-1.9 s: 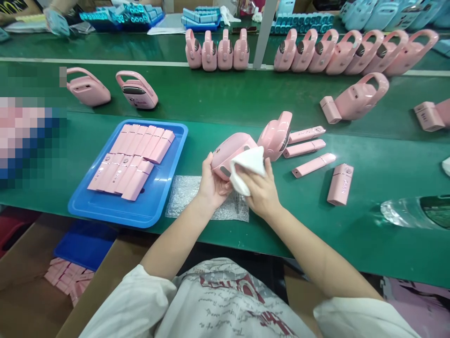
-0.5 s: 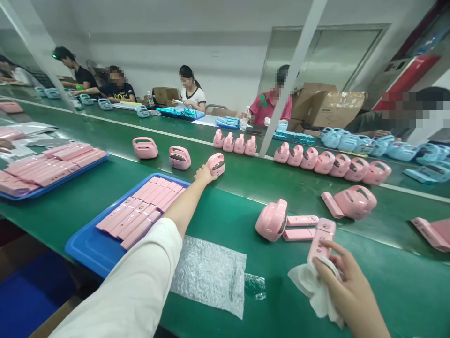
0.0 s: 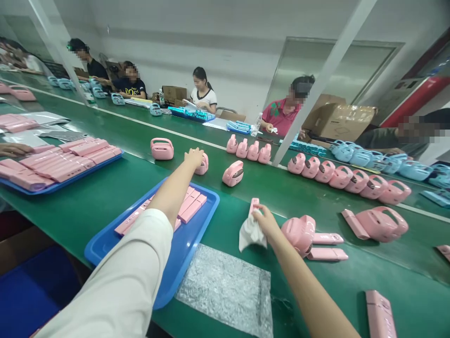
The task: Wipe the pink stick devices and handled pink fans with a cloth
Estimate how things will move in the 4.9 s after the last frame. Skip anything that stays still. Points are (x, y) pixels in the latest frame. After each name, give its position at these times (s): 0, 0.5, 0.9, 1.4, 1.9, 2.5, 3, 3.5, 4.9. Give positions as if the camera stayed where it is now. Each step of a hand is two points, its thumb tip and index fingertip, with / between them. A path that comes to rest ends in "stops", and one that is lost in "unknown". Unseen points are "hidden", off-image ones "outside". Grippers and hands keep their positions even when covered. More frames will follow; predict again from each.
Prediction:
white wiping cloth: (250, 234) (264, 237) (280, 241) (251, 266) (258, 255) (251, 253) (262, 270) (263, 276) (313, 260)
pink fan with handle: (200, 163) (206, 167) (237, 254) (243, 262) (239, 267) (240, 264) (258, 285) (249, 287) (284, 255)
pink stick device: (255, 207) (261, 200) (266, 195) stops
left hand: (206, 159)/(203, 153) (210, 157)/(209, 155) (252, 233)/(255, 224) (251, 255)/(257, 243) (246, 244)/(248, 236) (242, 240)/(246, 232) (254, 274)/(256, 254) (250, 297)/(256, 263) (292, 289)/(265, 231)

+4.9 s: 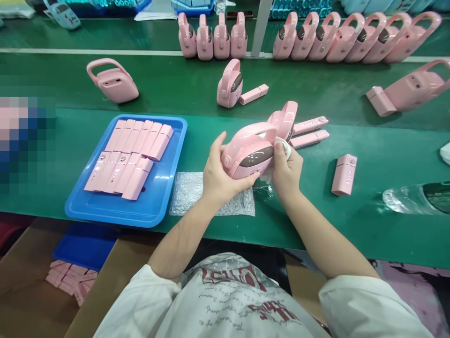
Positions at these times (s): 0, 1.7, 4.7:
white wiping cloth: (283, 147) (255, 179) hidden
pink fan with handle: (250, 152) (233, 146) (189, 88)
pink fan with handle: (115, 83) (115, 83) (144, 89)
left hand: (260, 179)/(229, 137) (205, 141)/(231, 145) (131, 71)/(127, 70)
right hand: (278, 144)/(264, 140) (260, 180)/(234, 155) unknown

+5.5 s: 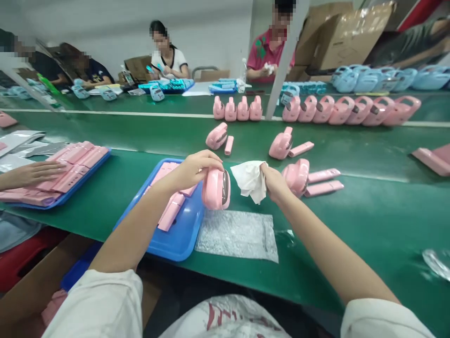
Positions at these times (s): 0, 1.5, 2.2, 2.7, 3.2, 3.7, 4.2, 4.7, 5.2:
white wiping cloth: (250, 179) (260, 207) (257, 206) (259, 206) (294, 239) (275, 236) hidden hidden hidden
pink fan with handle: (216, 187) (257, 229) (257, 226) (254, 226) (254, 225) (263, 218) (262, 220) (254, 226) (258, 230)
left hand: (210, 168)/(222, 172) (256, 246)/(259, 235) (258, 250)/(256, 213) (255, 252)/(252, 214) (267, 227)/(259, 208) (273, 219)/(278, 225) (274, 222)/(280, 226) (266, 237)/(263, 211) (258, 246)/(256, 219)
right hand: (258, 158)/(255, 173) (267, 252)/(252, 209) (263, 245)/(251, 207) (266, 244)/(255, 211) (286, 242)/(294, 246) (246, 255)/(257, 264) (249, 263)/(262, 266) (262, 250)/(255, 210) (263, 246)/(257, 212)

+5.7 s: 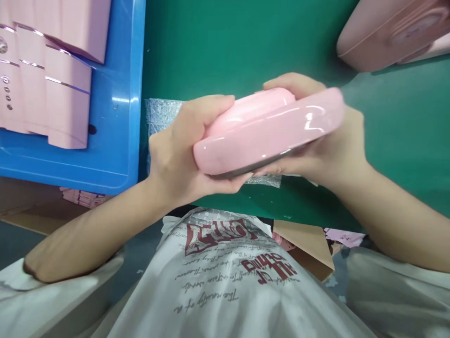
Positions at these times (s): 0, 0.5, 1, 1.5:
white wiping cloth: hidden (332, 178) (335, 125) (436, 137)
pink fan with handle: (266, 131) (246, 137) (277, 172) hidden
left hand: (252, 179)/(240, 112) (240, 189)/(226, 89) (269, 223)/(281, 149) unknown
right hand: (253, 177)/(258, 91) (301, 168)/(308, 136) (324, 168)/(303, 139) outside/(417, 111)

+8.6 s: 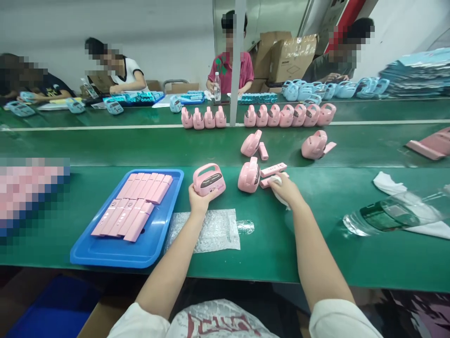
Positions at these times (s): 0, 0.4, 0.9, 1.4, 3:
white wiping cloth: (278, 191) (275, 191) (283, 181) (278, 184) (270, 177)
pink fan with handle: (209, 181) (210, 148) (201, 144) (211, 145) (211, 145)
pink stick device: (273, 179) (279, 180) (298, 166) (287, 162) (226, 152)
left hand: (218, 190)/(200, 182) (216, 156)/(200, 149) (199, 144)/(191, 141) (271, 178)/(272, 168) (244, 170)/(244, 169)
right hand: (269, 179)/(272, 176) (268, 178)/(273, 177) (287, 168)/(288, 166) (278, 171)/(281, 165) (277, 168)/(272, 162)

